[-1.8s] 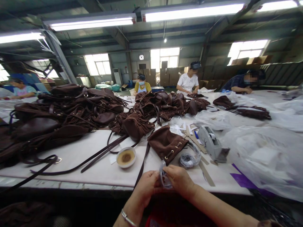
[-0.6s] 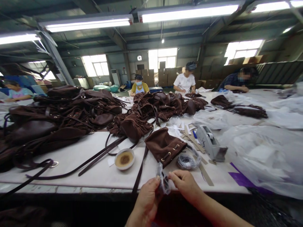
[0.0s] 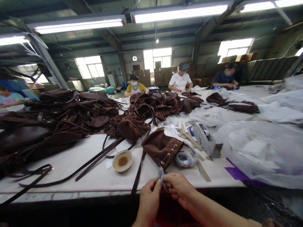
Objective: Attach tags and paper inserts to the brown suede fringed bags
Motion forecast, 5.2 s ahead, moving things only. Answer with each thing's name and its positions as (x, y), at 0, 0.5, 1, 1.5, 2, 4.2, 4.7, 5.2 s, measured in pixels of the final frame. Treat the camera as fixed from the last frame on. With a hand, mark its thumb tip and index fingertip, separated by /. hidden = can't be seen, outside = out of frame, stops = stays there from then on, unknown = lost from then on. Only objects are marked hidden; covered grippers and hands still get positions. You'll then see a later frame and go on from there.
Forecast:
cardboard strip: hidden hidden hidden hidden hidden (191, 144) (197, 149) (188, 166)
right hand: (163, 177)/(167, 181) (163, 182)/(168, 189) (169, 173)/(174, 182) (166, 186)/(169, 193) (165, 193)/(169, 200) (203, 153)/(199, 154) (205, 153)/(206, 156) (198, 168)/(195, 173)

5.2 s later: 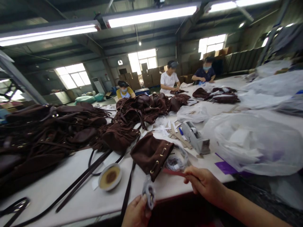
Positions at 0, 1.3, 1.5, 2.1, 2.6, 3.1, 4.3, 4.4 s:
small plastic-wrapped strap bundle: hidden (149, 194) (149, 193) (149, 194) (149, 194) (147, 196) (144, 201) (143, 200)
cardboard strip: (176, 173) (159, 197) (160, 199) (162, 198) (160, 201) (158, 205) hidden hidden
right hand: (186, 175)/(184, 180) (172, 202)/(169, 209) (171, 203)/(169, 211) (174, 204)/(170, 209) (170, 204)/(164, 207) (166, 203)/(163, 210) (153, 205)/(157, 213) (151, 206)/(157, 213)

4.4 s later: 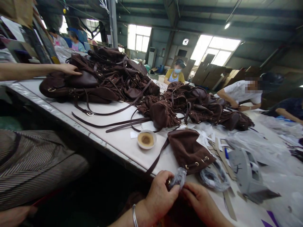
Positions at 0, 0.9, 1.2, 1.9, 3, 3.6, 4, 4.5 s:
small plastic-wrapped strap bundle: (178, 180) (178, 180) (178, 179) (177, 178) (177, 178) (176, 177) (176, 179) (172, 184)
cardboard strip: hidden hidden hidden (184, 202) (185, 204) (179, 193) (172, 176) (175, 186)
left hand: (176, 187)/(176, 182) (177, 188)/(178, 183) (177, 187)/(177, 180) (174, 187)/(174, 180) (176, 185)/(175, 180) (175, 185)/(174, 183) (175, 186)/(174, 184) (176, 190)/(173, 191)
right hand: (182, 190)/(183, 198) (182, 189)/(180, 194) (180, 188)/(179, 196) (180, 188)/(175, 190) (178, 193)/(175, 190) (178, 186)/(175, 184) (183, 190)/(177, 193) (176, 179)/(175, 181)

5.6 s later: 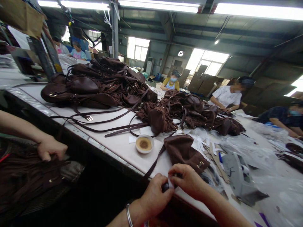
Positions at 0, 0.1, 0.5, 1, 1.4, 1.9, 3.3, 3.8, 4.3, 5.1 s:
small plastic-wrapped strap bundle: (168, 184) (168, 184) (167, 183) (169, 185) (170, 188) (171, 186) hidden hidden hidden (183, 178)
cardboard strip: (171, 183) (171, 184) (169, 181) (170, 183) (172, 187) (172, 185) hidden hidden hidden (182, 179)
piece of clear tape: hidden hidden hidden hidden hidden hidden hidden (264, 190) (235, 205) (183, 182)
right hand: (174, 178)/(169, 176) (173, 178)/(170, 180) (170, 188)/(170, 188) (174, 183)/(169, 184) (171, 187)/(173, 186) (177, 192)/(173, 189) (254, 172)/(255, 179) (269, 194)/(261, 195) (239, 199)/(235, 205) (184, 181)/(186, 192)

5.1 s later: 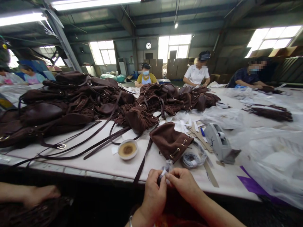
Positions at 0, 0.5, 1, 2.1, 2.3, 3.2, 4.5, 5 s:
brown suede fringed bag: (170, 142) (170, 142) (170, 142) (170, 142) (170, 142) (170, 142) hidden (180, 134)
small plastic-wrapped strap bundle: (165, 171) (166, 172) (169, 173) (172, 172) (172, 172) (176, 174) hidden (249, 167)
coiled strap in clear plastic: (193, 158) (193, 158) (193, 158) (193, 158) (193, 158) (193, 158) (186, 155) (170, 169)
cardboard strip: (164, 173) (165, 175) (167, 175) (172, 173) (171, 173) (176, 178) hidden (254, 169)
left hand: (165, 176)/(167, 178) (164, 177)/(168, 180) (167, 176)/(168, 177) (168, 174)/(169, 174) (167, 174)/(168, 175) (175, 187)/(172, 177) unknown
right hand: (166, 174)/(170, 184) (164, 174)/(170, 183) (166, 176)/(170, 183) (172, 181)/(170, 183) (172, 180)/(171, 181) (169, 176)/(173, 183) (187, 164)/(182, 161) (173, 172)/(171, 171)

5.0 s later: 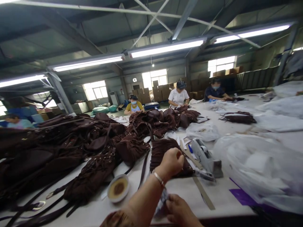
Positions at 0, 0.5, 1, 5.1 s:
brown suede fringed bag: (168, 158) (170, 156) (172, 165) hidden
coiled strap in clear plastic: (161, 202) (151, 206) (140, 210) (140, 210)
right hand: (164, 204)/(164, 204) (180, 160)/(178, 154) (174, 194)/(171, 196) outside

